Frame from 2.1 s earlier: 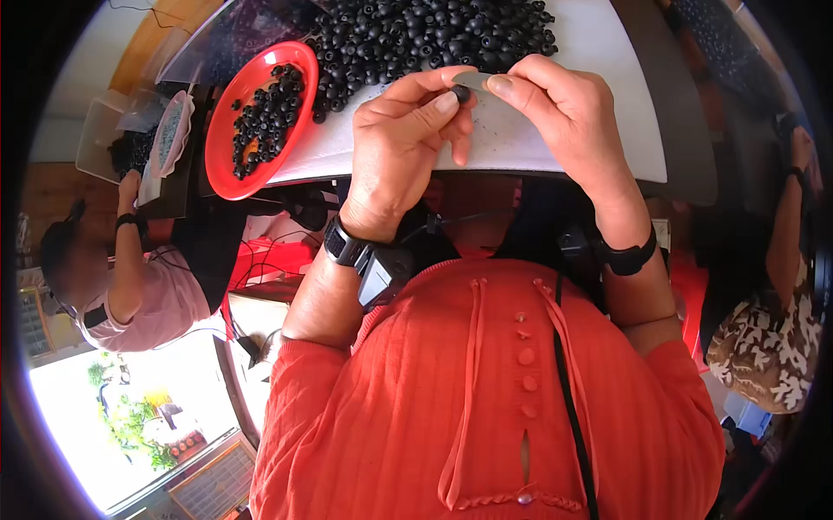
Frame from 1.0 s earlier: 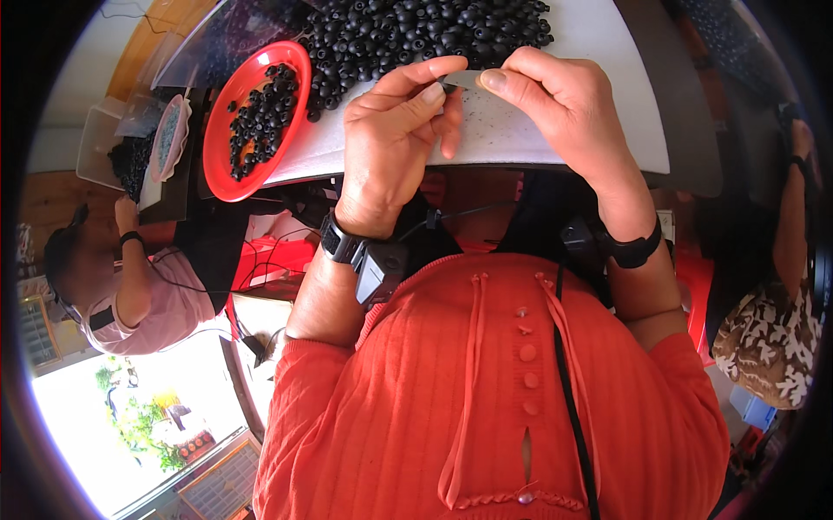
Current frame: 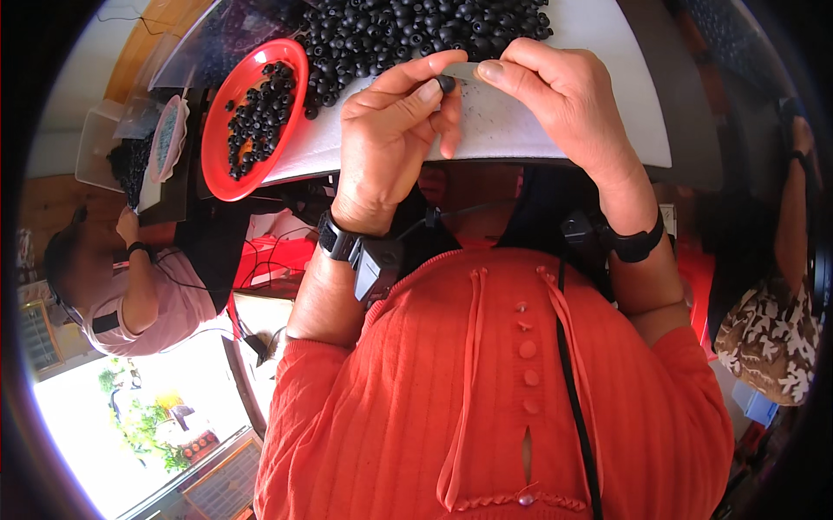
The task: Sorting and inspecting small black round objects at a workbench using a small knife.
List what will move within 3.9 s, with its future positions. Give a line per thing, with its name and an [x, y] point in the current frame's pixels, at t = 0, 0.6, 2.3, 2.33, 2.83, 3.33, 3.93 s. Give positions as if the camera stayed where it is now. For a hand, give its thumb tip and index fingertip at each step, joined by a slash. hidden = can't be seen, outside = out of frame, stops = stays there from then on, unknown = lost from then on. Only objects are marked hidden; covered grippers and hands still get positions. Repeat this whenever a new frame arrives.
small knife with yellow handle: [475, 71] [475, 81] [493, 51] [492, 51] [488, 53] [477, 68] [479, 68]
small black bead: hidden hidden [440, 73] [440, 73] [435, 99] [442, 85] [450, 80]
left hand: [431, 84]/[456, 58] [424, 84]/[451, 57] [431, 88]/[436, 69] [432, 86]/[438, 67] [426, 103]/[430, 87] [438, 99]/[448, 79] [437, 84]/[450, 66]
right hand: [482, 69]/[510, 85] [480, 80]/[517, 97] [500, 47]/[517, 65] [500, 48]/[517, 65] [494, 54]/[517, 71] [481, 66]/[512, 81] [483, 66]/[510, 79]

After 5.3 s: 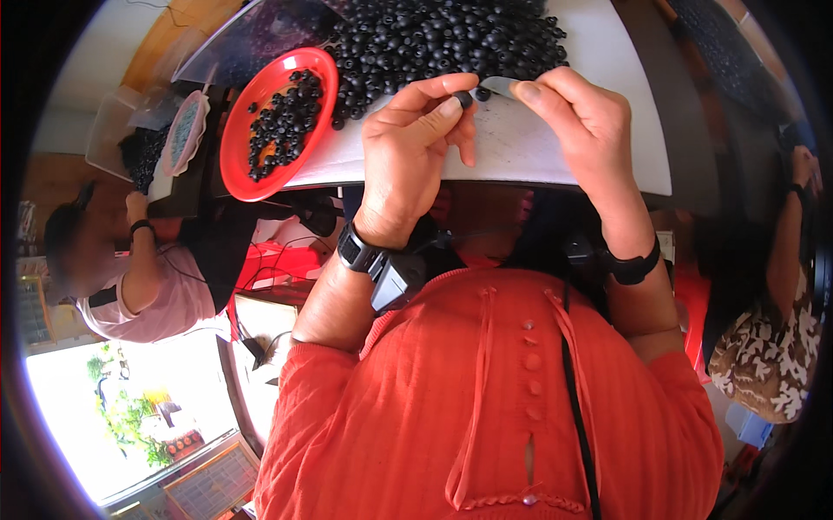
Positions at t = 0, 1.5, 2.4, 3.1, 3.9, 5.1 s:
small knife with yellow handle: [512, 88] [540, 83] [510, 75] [503, 77] [485, 91] [521, 73]
left hand: [449, 99]/[465, 76] [470, 103]/[468, 91] [463, 103]/[469, 88] [450, 89]/[466, 73] [445, 96]/[464, 77] [272, 83]/[278, 73]
right hand: [520, 86]/[538, 104] [543, 90]/[551, 81] [513, 79]/[527, 89] [503, 80]/[523, 98] [488, 91]/[523, 112] [520, 74]/[533, 86]

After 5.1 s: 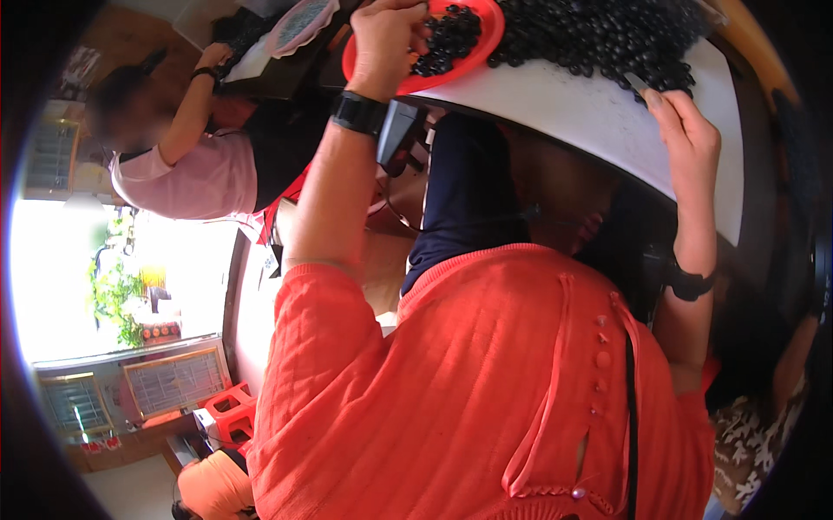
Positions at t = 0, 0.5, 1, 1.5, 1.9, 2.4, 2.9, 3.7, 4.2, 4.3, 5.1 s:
small knife with yellow handle: [644, 90] [639, 62] [649, 58] [660, 54] [671, 50] [652, 43] [500, 173] [640, 59] [644, 64] [649, 66] [691, 102]
left hand: [416, 5]/[422, 1] [479, 20]/[486, 11] [642, 244]/[653, 217] [695, 275]/[705, 230] [688, 246]/[691, 207] [660, 240]/[686, 213] [695, 247]/[693, 265] [662, 218]/[682, 224] [679, 236]/[689, 210] [676, 233]/[687, 213] [667, 239]/[676, 212]
right hand: [645, 90]/[649, 104] [641, 67]/[648, 91] [689, 48]/[681, 73] [725, 26]/[719, 51] [676, 47]/[693, 75] [654, 46]/[666, 66] [503, 198]/[557, 181] [645, 77]/[679, 100] [646, 67]/[671, 86] [650, 63]/[673, 88] [700, 59]/[678, 76]

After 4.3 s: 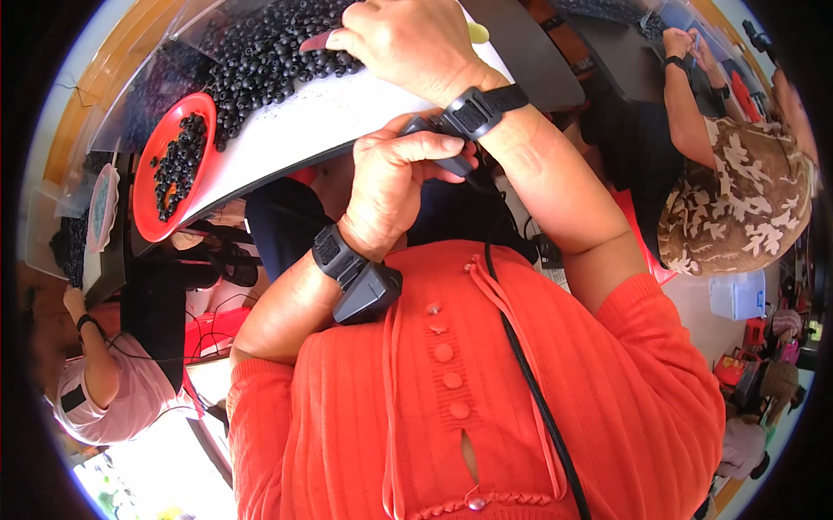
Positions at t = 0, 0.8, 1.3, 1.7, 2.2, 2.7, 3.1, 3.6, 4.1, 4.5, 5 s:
small knife with yellow handle: [329, 39] [394, 30] [414, 29] [413, 31] [414, 39] [375, 24] [360, 35] [389, 44] [414, 11] [414, 4] outside
left hand: [457, 144]/[462, 118] [456, 155]/[454, 126] [395, 144]/[399, 131] [344, 81]/[345, 60] [347, 81]/[346, 63] [307, 127]/[315, 105] [311, 123]/[303, 111] [322, 118]/[311, 112] [470, 156]/[456, 111] [485, 153]/[465, 115] [470, 131]/[471, 115]
right hand: [328, 36]/[364, 35] outside/[368, 21] outside/[387, 25] outside/[392, 29] outside/[396, 30] [376, 20]/[368, 35] [355, 37]/[357, 51] [373, 27]/[366, 49] outside outside outside

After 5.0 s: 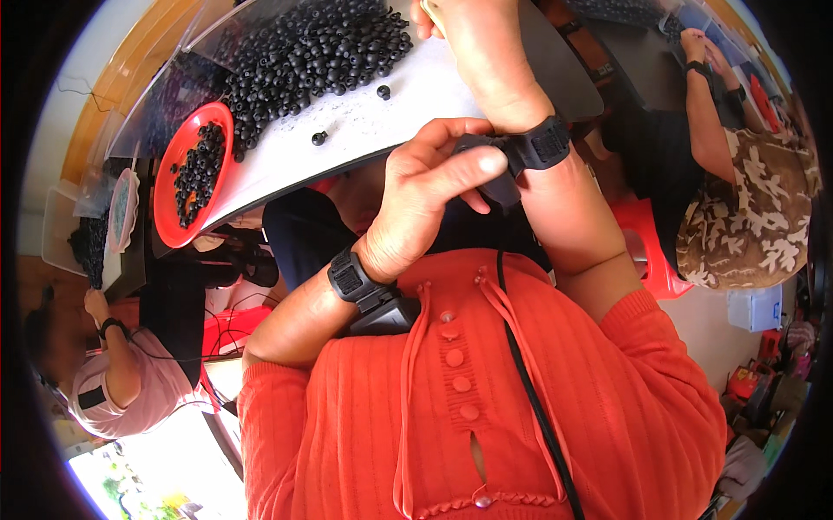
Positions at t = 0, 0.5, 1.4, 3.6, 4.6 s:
small knife with yellow handle: [426, 6] [425, 12] hidden [354, 78] [364, 70]
small black bead: [319, 138] [319, 138] [319, 138] [320, 124] [336, 96]
left hand: [485, 148]/[488, 129] [482, 191]/[505, 167] [543, 251]/[571, 215] [320, 134]/[317, 121] [329, 99]/[343, 89]
right hand: outside outside outside [357, 79]/[372, 82] [363, 73]/[383, 80]

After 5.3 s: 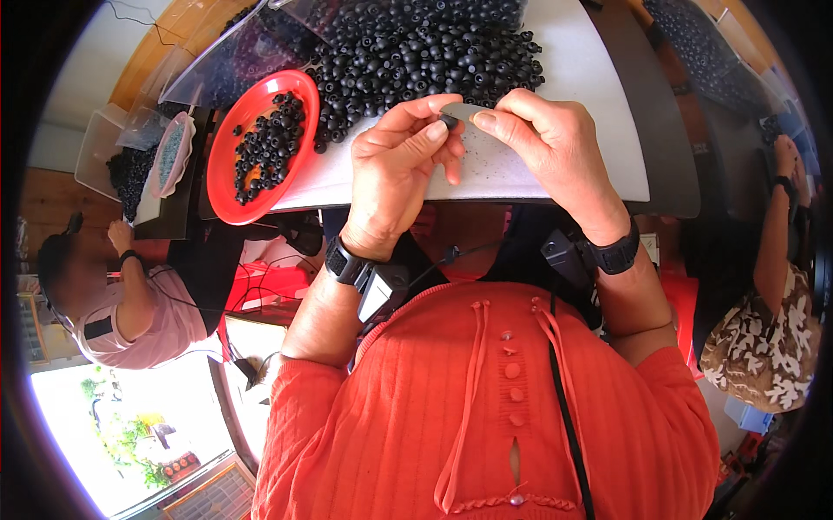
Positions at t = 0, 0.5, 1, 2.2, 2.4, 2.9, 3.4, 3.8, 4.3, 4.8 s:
small knife with yellow handle: [476, 116] [470, 124] [517, 86] [480, 110] [478, 114] [481, 113] [479, 116] [481, 113] [475, 120] [518, 84]
small black bead: [507, 130] [507, 130] [507, 130] [437, 109] [440, 117] [442, 118] [446, 120] [444, 115] [443, 114] hidden
left hand: [436, 123]/[452, 97] [434, 125]/[450, 104] [274, 118]/[279, 96] [420, 106]/[436, 95] [419, 111]/[442, 98] [427, 119]/[445, 97] [431, 120]/[455, 95] [428, 114]/[454, 93] [430, 116]/[457, 99] [304, 119]/[299, 99]
right hand: [479, 118]/[501, 129] [478, 126]/[503, 135] [513, 88]/[524, 108] [481, 115]/[508, 129] [480, 118]/[505, 130] [484, 114]/[507, 129] [483, 119]/[506, 132] [483, 119]/[512, 134] [479, 122]/[506, 134] [514, 90]/[528, 108]

